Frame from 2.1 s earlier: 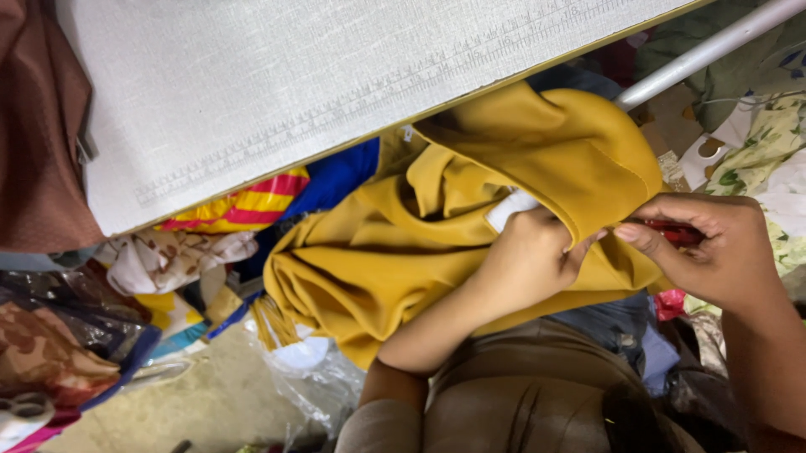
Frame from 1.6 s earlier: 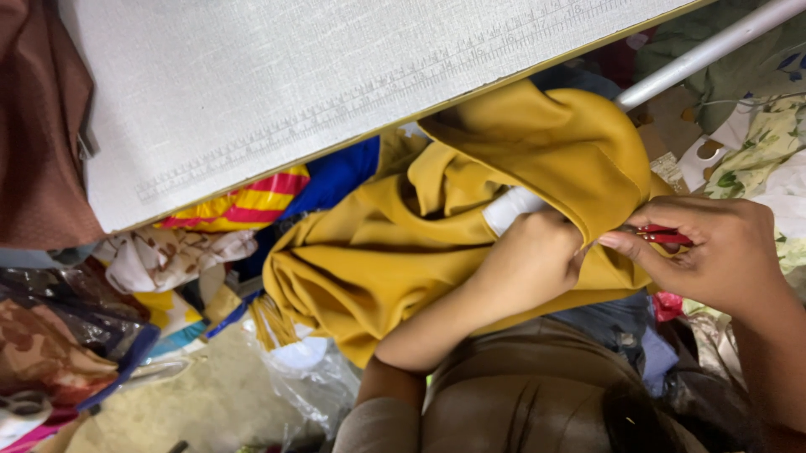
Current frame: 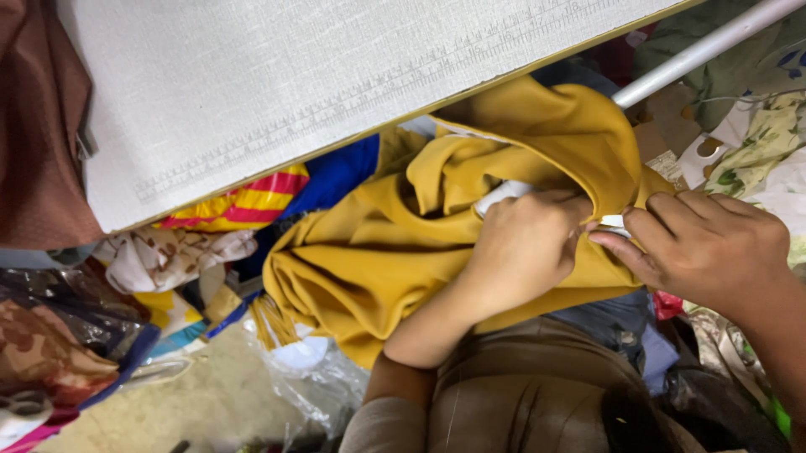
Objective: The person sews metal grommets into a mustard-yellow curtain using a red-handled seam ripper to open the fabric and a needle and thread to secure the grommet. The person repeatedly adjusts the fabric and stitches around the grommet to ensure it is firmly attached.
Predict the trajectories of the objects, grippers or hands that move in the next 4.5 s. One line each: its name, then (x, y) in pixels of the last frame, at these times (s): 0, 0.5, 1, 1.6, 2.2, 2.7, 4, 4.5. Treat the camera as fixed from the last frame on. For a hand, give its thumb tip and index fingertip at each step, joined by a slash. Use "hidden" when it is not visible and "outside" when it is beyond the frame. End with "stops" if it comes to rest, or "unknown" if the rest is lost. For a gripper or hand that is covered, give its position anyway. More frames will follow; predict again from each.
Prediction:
red-handled thread snips: (622, 224) (621, 211) (617, 224) (620, 206) (622, 209) (635, 213) (675, 214) (658, 222)
left hand: (559, 236)/(573, 231) (582, 200)/(579, 200) (586, 208)/(571, 216) (585, 201)/(584, 199) (574, 214)/(586, 211) (600, 191)/(578, 210) (574, 180)/(585, 196) (576, 182)/(579, 210)
right hand: (586, 231)/(660, 243) (585, 216)/(657, 227) (596, 225)/(655, 224) (584, 215)/(645, 211) (587, 214)/(655, 219) (591, 209)/(646, 209) (613, 214)/(678, 188) (600, 213)/(661, 215)

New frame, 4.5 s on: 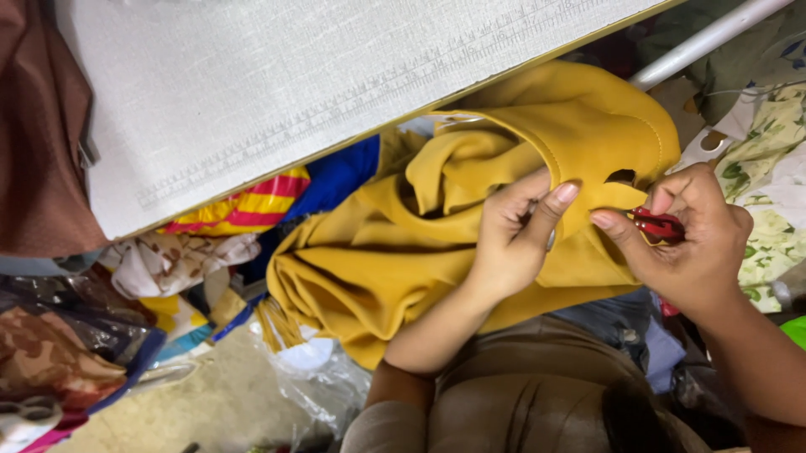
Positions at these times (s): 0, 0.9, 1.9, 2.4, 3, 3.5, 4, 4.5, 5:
red-handled thread snips: (656, 224) (652, 221) (678, 222) (667, 220) (666, 230) (671, 227) (676, 224) (682, 222) (652, 197)
left hand: (571, 186)/(575, 214) (574, 192)/(578, 188) (596, 192)/(560, 236) (595, 189)/(560, 236) (606, 199)/(591, 232) (610, 203)/(604, 191) (601, 202)/(595, 195) (581, 189)/(577, 173) (585, 194)/(571, 204)
right hand: (598, 215)/(660, 216) (609, 194)/(665, 206) (631, 203)/(688, 210) (628, 198)/(676, 208) (640, 192)/(684, 211) (639, 195)/(682, 210) (648, 201)/(672, 218) (691, 207)/(662, 210) (646, 187)/(632, 199)

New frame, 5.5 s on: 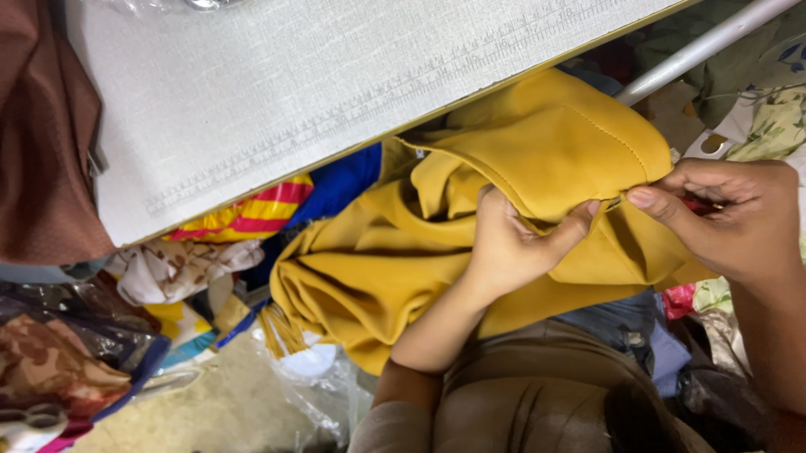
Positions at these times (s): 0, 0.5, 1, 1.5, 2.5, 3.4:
red-handled thread snips: (690, 204) (702, 213) (704, 200) (698, 200) (688, 201) (711, 199)
left hand: (597, 202)/(585, 199) (598, 203)/(586, 199) (604, 205)/(596, 191) (608, 209)/(596, 207) (603, 214)/(593, 211) (622, 249)/(601, 224)
right hand: (631, 196)/(637, 196) (635, 216)/(630, 207) (644, 197)/(641, 206) (641, 188)/(640, 211) (627, 207)/(634, 197) (649, 212)/(679, 219)

